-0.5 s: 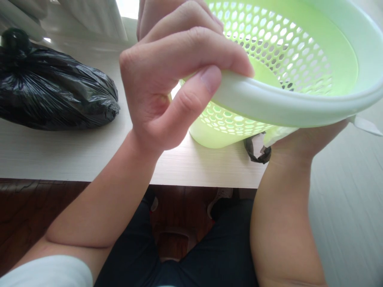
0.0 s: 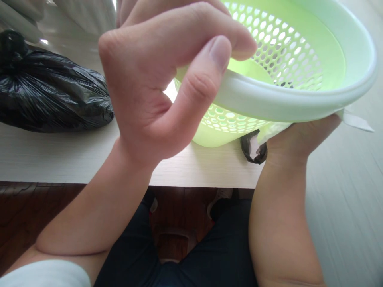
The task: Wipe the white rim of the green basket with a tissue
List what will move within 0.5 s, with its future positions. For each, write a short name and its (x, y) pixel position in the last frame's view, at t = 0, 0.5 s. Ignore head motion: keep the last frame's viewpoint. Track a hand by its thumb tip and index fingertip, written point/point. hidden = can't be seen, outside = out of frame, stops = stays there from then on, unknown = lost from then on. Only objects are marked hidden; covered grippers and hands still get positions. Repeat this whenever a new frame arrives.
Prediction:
green perforated basket with white rim: (268, 64) (264, 57)
right hand: (312, 95)/(376, 58) (302, 100)/(374, 54)

